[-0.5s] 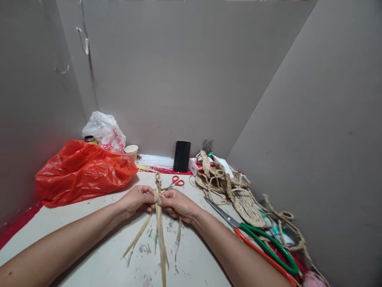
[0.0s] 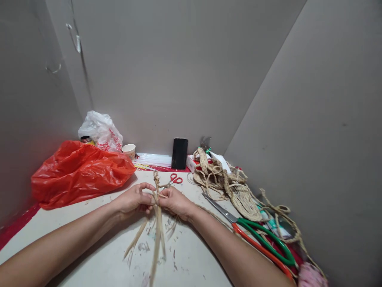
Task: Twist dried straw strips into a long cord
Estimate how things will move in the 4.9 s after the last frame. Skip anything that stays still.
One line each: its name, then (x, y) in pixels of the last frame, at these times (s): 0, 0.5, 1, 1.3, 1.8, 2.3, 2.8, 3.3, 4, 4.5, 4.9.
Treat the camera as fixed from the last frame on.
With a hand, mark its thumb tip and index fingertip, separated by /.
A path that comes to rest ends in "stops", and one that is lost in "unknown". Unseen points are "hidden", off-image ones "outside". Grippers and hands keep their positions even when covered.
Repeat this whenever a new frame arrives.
thin straw strip: hidden (68, 185) (64, 220) stops
left hand: (157, 202)/(155, 189) (86, 161)/(102, 143) (158, 191)/(153, 203) (157, 189)/(155, 197) (157, 194)/(159, 200) (160, 196)/(155, 199) (154, 193)/(150, 196) (156, 200)/(155, 196) (161, 197)/(155, 201) (161, 199)/(154, 207) (160, 199)/(155, 206)

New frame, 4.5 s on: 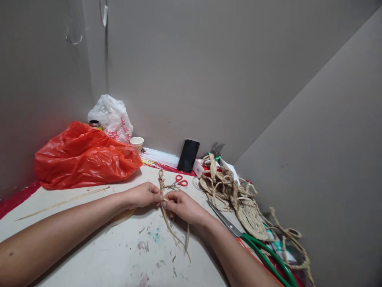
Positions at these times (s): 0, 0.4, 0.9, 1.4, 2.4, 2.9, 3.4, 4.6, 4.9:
left hand: (168, 198)/(159, 205) (167, 198)/(160, 205) (165, 200)/(156, 204) (168, 197)/(164, 205) (160, 198)/(161, 202) (164, 201)/(160, 205) (154, 189)/(153, 189) (146, 205)/(145, 207) (142, 199)/(140, 199)
right hand: (162, 203)/(165, 210) (162, 195)/(165, 206) (160, 207)/(160, 216) (165, 188)/(167, 199) (161, 195)/(169, 204) (160, 196)/(165, 206) (162, 196)/(172, 204) stops

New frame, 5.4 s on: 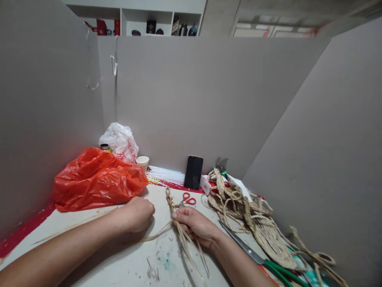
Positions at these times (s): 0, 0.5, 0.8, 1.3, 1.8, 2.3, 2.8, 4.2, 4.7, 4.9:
left hand: (150, 216)/(148, 219) (174, 225)/(169, 220) (173, 223)/(170, 216) (174, 220)/(169, 220) (170, 218)/(167, 217) (168, 218)/(165, 216) (167, 218)/(165, 219) (170, 219)/(171, 223) (171, 221)/(169, 229) (173, 221)/(172, 230)
right hand: (172, 214)/(182, 223) (172, 214)/(179, 223) (173, 212)/(179, 221) (170, 211)/(176, 221) (169, 211)/(175, 221) (169, 214)/(176, 220) (167, 217)/(170, 220) (171, 218)/(173, 216) (172, 224)/(172, 219) (172, 224)/(171, 220)

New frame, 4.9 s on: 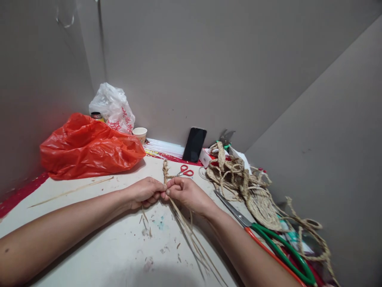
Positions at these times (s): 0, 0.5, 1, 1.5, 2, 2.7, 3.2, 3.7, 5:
thin straw strip: (72, 191) (72, 191) (72, 191) (72, 191) (72, 191) (72, 191) (72, 191) (83, 193) (136, 227)
left hand: (168, 190)/(166, 198) (168, 189)/(163, 198) (166, 191)/(158, 196) (169, 190)/(164, 195) (168, 191)/(164, 197) (157, 191)/(155, 199) (156, 240)/(160, 239) (98, 182)/(97, 185) (156, 197)/(152, 200)
right hand: (166, 193)/(166, 189) (170, 193)/(172, 198) (163, 197)/(164, 209) (157, 237)/(168, 249) (160, 185)/(166, 199) (161, 188)/(166, 200) (157, 193)/(159, 198) (160, 191)/(162, 197) (163, 189)/(165, 197)

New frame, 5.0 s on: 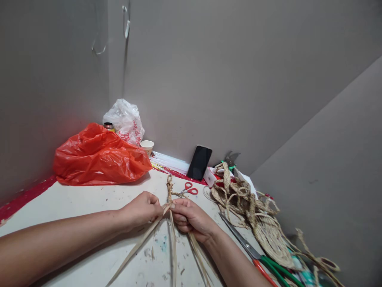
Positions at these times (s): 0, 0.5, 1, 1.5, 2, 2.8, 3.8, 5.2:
thin straw strip: (140, 244) (154, 247) hidden hidden hidden hidden hidden hidden
left hand: (163, 213)/(157, 215) (164, 214)/(160, 216) (170, 206)/(172, 201) (168, 201)/(165, 204) (174, 201)/(164, 205) (170, 207)/(163, 206) (167, 209)/(165, 211) (172, 207)/(165, 214)
right hand: (170, 205)/(172, 214) (169, 202)/(169, 209) (170, 205)/(175, 211) (170, 205)/(173, 210) (169, 204)/(172, 210) (167, 210)/(173, 215) (167, 217)/(168, 235) (166, 203)/(169, 219)

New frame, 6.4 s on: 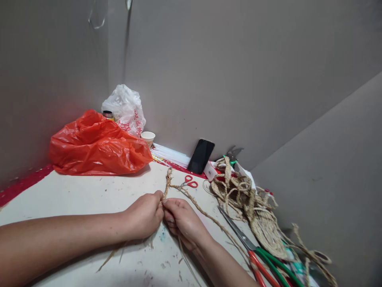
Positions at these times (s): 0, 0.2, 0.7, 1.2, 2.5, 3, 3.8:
red plastic bag: (98, 146) (98, 146) (98, 146) (104, 154) hidden (103, 163) (104, 164)
wide straw strip: hidden hidden hidden hidden hidden (102, 134) (56, 197)
left hand: (159, 207)/(161, 209) (161, 213)/(164, 209) (140, 190)/(139, 191) (109, 162)/(103, 170) unknown
right hand: (161, 198)/(170, 215) (160, 201)/(170, 215) (160, 203)/(162, 210) (160, 204)/(159, 210) (158, 205)/(161, 215) (159, 206)/(162, 215) (158, 205)/(160, 212)

